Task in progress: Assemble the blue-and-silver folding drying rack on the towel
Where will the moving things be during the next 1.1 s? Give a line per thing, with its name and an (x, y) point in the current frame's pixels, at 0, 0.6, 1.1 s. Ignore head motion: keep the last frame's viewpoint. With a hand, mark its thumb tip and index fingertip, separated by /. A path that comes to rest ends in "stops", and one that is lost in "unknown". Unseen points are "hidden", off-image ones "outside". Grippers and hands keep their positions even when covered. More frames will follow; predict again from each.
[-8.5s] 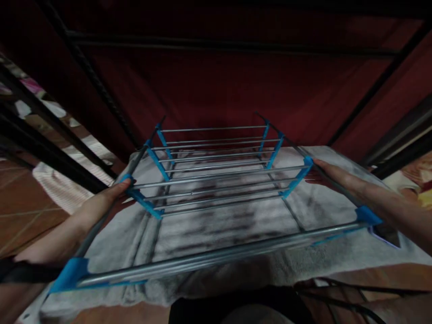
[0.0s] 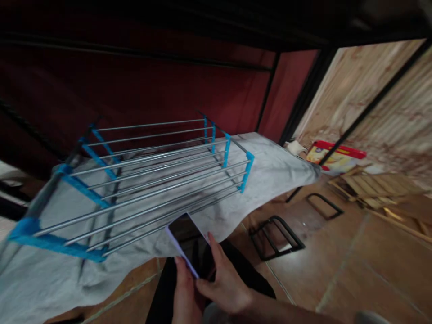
smartphone in purple case: (191, 245) (221, 246) (217, 258)
right hand: (201, 285)/(211, 234) (235, 266)/(236, 236) (233, 276)/(232, 242)

